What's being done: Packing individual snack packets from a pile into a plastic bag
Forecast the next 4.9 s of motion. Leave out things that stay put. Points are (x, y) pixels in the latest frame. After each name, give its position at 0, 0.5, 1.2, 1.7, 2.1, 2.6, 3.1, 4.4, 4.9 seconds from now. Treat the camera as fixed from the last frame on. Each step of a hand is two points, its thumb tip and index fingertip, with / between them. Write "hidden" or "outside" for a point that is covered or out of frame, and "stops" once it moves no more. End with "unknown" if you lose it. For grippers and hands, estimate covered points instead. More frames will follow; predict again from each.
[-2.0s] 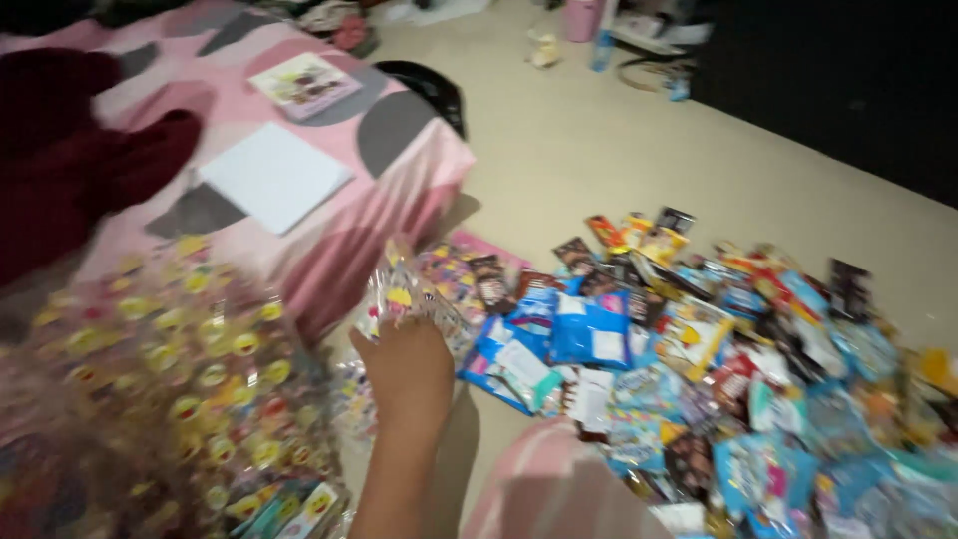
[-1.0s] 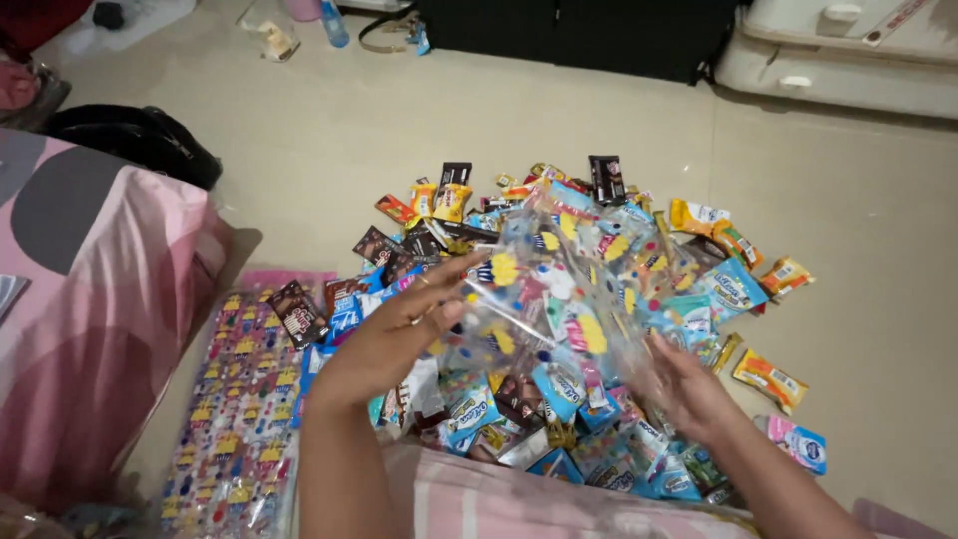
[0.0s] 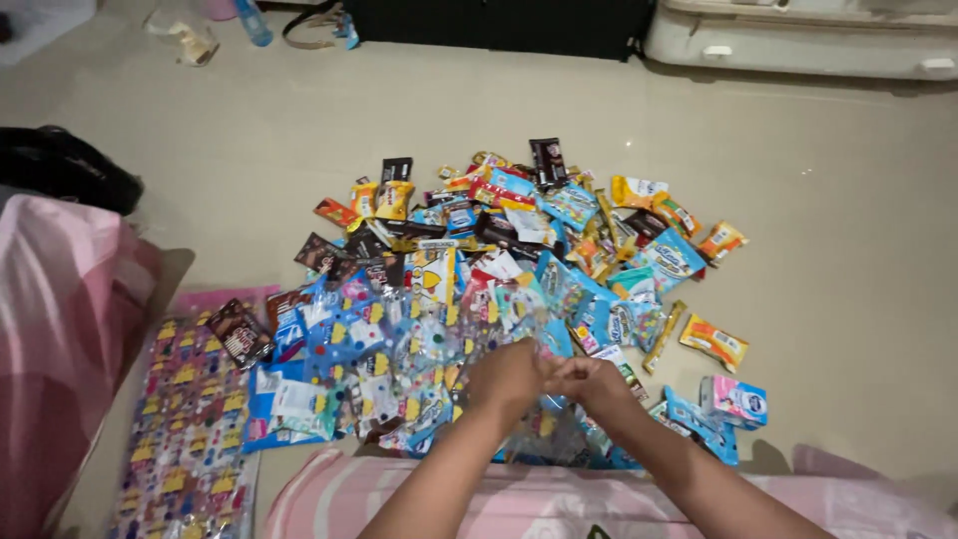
clear cupcake-print plastic bag: (434, 359) (442, 379) (426, 381) (416, 379) (411, 367) (441, 346) (489, 347) (605, 377) (566, 395)
Indomilk chocolate milk carton: hidden (615, 374) (626, 302) (575, 313) (558, 328) (545, 318) (462, 452) hidden hidden
left hand: (553, 362)/(530, 364) (517, 346)/(511, 350) (542, 359)/(520, 326) (538, 339)/(525, 320) (528, 328)/(522, 297) (516, 302)/(499, 269) (424, 308)/(350, 229) (638, 471)/(561, 467) (518, 422)/(511, 441)
right hand: (547, 383)/(552, 377) (595, 362)/(619, 347) (641, 293)/(593, 295) (589, 307)/(561, 318) (561, 321)/(560, 343) (565, 294)/(555, 282) (550, 249)/(503, 229) (679, 278)/(654, 249) (628, 343)/(631, 346)

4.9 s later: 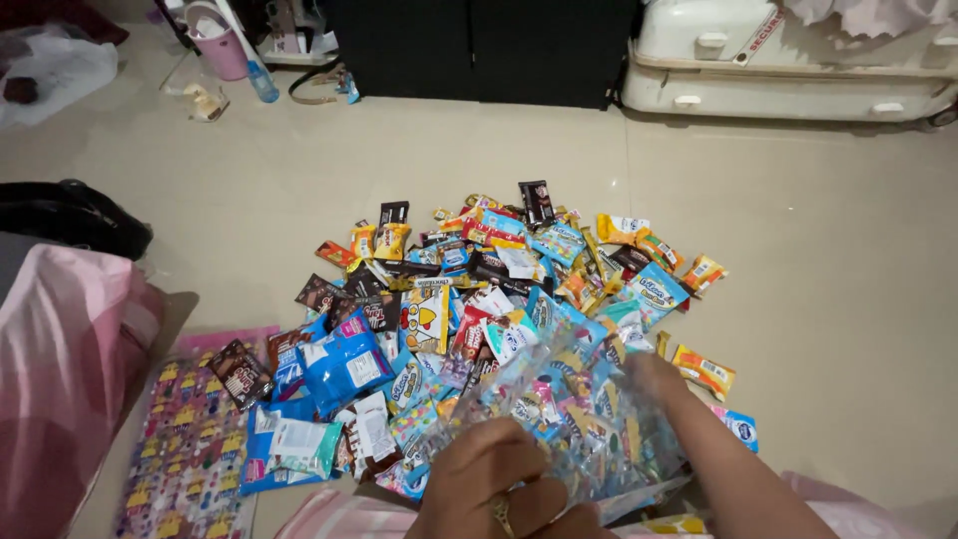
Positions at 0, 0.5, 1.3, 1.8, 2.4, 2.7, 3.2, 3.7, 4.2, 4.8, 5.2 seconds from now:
clear cupcake-print plastic bag: (561, 419) (568, 423) (555, 452) (558, 441) (588, 454) (587, 468) (591, 438) (605, 449) (578, 451) (602, 448) (590, 427)
light blue snack packet: hidden (648, 313) (694, 424) hidden hidden hidden hidden hidden hidden hidden hidden
small pink and yellow candy packet: hidden hidden hidden hidden hidden hidden (619, 332) (680, 278) hidden hidden hidden
left hand: (518, 447)/(512, 464) (569, 480)/(529, 487) outside/(601, 522) outside/(570, 506) (554, 456)/(527, 449) (556, 472)/(522, 463) (520, 471)/(508, 451) (559, 468)/(541, 453) (571, 456)/(516, 466) (558, 456)/(497, 467) (555, 458)/(513, 480)
right hand: (625, 374)/(628, 377) (678, 304)/(649, 305) (690, 451)/(658, 396) (678, 511)/(655, 486) (728, 311)/(709, 307) (641, 375)/(638, 366) (618, 350)/(617, 350) (689, 314)/(700, 276) (646, 480)/(631, 437) (853, 271)/(828, 266) (658, 391)/(664, 387)

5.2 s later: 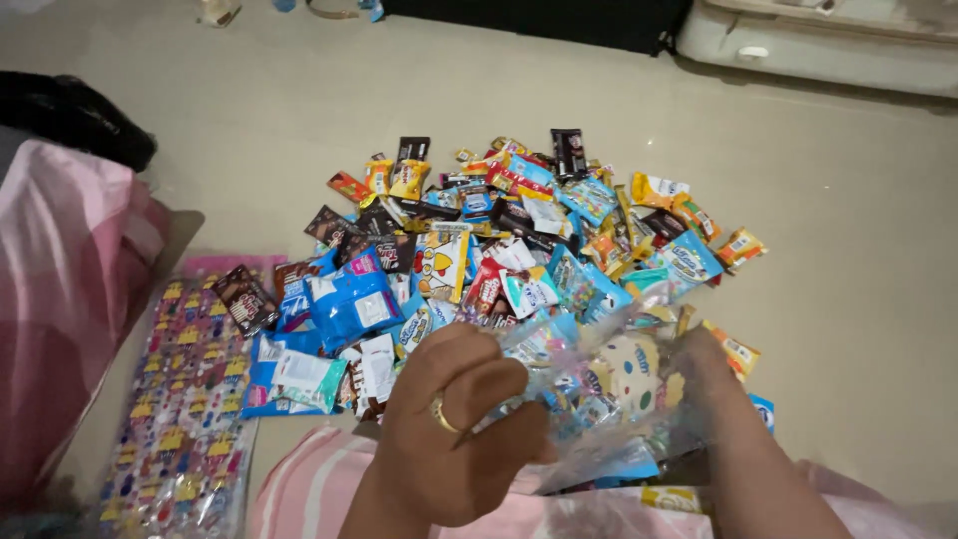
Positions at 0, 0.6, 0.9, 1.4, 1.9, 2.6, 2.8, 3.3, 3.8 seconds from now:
clear cupcake-print plastic bag: (614, 389) (622, 414) (626, 401) (632, 385) (641, 435) (627, 426) (637, 415) (663, 408) (684, 429)
long gold wafer stick packet: (683, 322) (769, 269) (785, 224) (765, 256) (725, 385) hidden hidden hidden hidden
orange and yellow snack packet: (732, 352) (732, 352) (732, 352) (732, 352) (732, 352) (732, 352) (732, 352) (685, 343) (663, 295)
left hand: (570, 418)/(520, 435) (588, 415)/(551, 431) (567, 404)/(556, 416) (587, 413)/(551, 407) (604, 406)/(581, 419) (582, 444)/(533, 404) (595, 450)/(549, 432) (594, 425)/(579, 464) (627, 520)/(582, 480)
right hand: (662, 359)/(669, 356) (781, 263)/(777, 270) (863, 210)/(846, 215) (803, 287)/(827, 261) (799, 426)/(797, 348) (835, 399)/(828, 333) (835, 266)/(830, 256) (675, 356)/(682, 339) (670, 296)/(679, 290)

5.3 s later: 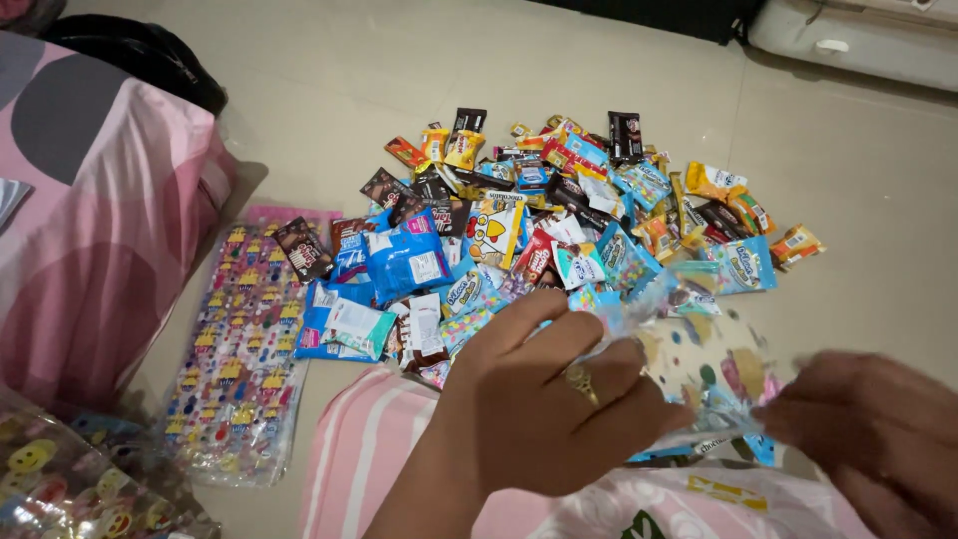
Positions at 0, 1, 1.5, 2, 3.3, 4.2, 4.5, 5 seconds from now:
clear cupcake-print plastic bag: (696, 367) (872, 276) (855, 291) (783, 311) (821, 310) (784, 338) (780, 319) (788, 334)
teal and white snack packet: (692, 279) (692, 279) (692, 279) (675, 301) hidden hidden hidden hidden
small pink candy packet: (601, 335) (601, 335) (601, 335) (601, 335) (601, 335) (601, 335) (601, 335) (669, 291)
left hand: (702, 406)/(628, 411) outside/(936, 381) (810, 358)/(809, 365) (747, 358)/(712, 378) (755, 305)/(781, 306) (626, 193)/(618, 142) (534, 271)/(541, 250) (562, 342)/(569, 319)
right hand: (830, 451)/(759, 421) outside outside/(933, 197) (677, 318)/(695, 327) (914, 324)/(910, 306) (927, 303)/(910, 307) (922, 330)/(907, 278) (900, 348)/(882, 322)

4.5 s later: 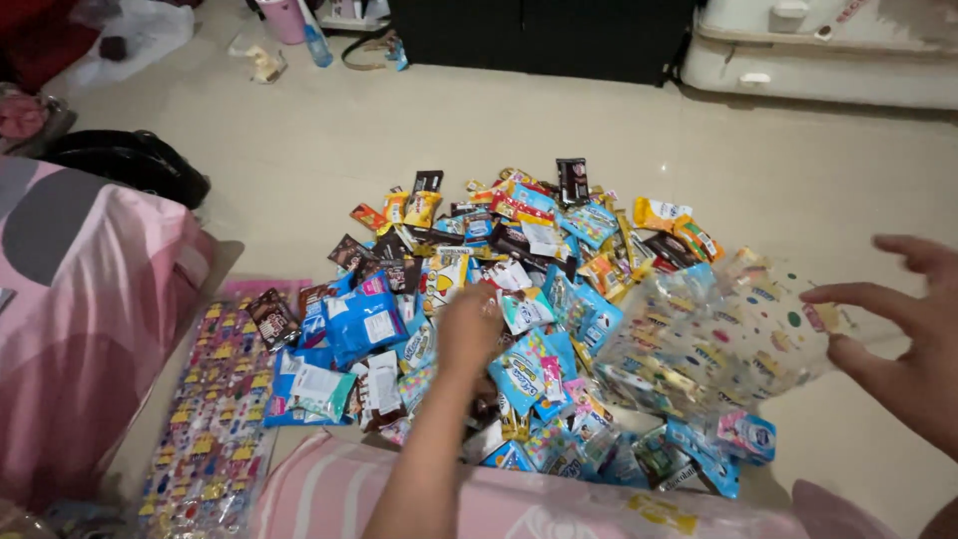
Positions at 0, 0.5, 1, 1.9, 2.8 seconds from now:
clear cupcake-print plastic bag: (711, 341) (716, 356) (735, 368) (725, 362) (783, 377)
small pink candy packet: (551, 377) (588, 338) (680, 239) hidden hidden
red snack packet: (484, 300) (484, 300) (484, 300) (484, 300) (825, 338)
left hand: (490, 315)/(495, 294) (538, 382)/(543, 357) (639, 255)/(650, 227) (486, 319)/(458, 291) (733, 336)/(768, 326)
right hand: (841, 340)/(813, 291) (815, 360)/(801, 335) (812, 412)/(796, 317) (808, 403)/(805, 312) (828, 424)/(817, 304)

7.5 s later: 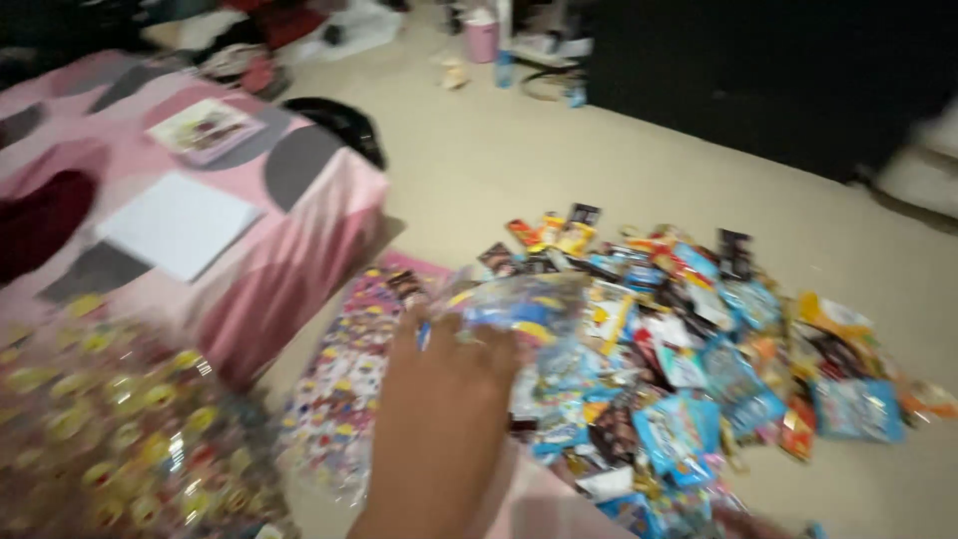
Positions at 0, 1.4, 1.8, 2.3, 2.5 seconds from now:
clear cupcake-print plastic bag: (509, 314) (645, 412) outside (834, 415) (771, 364)
left hand: (510, 368)/(506, 345) (552, 390)/(559, 358) (622, 379)/(618, 343) (809, 478)/(790, 404) (705, 389)/(701, 337)

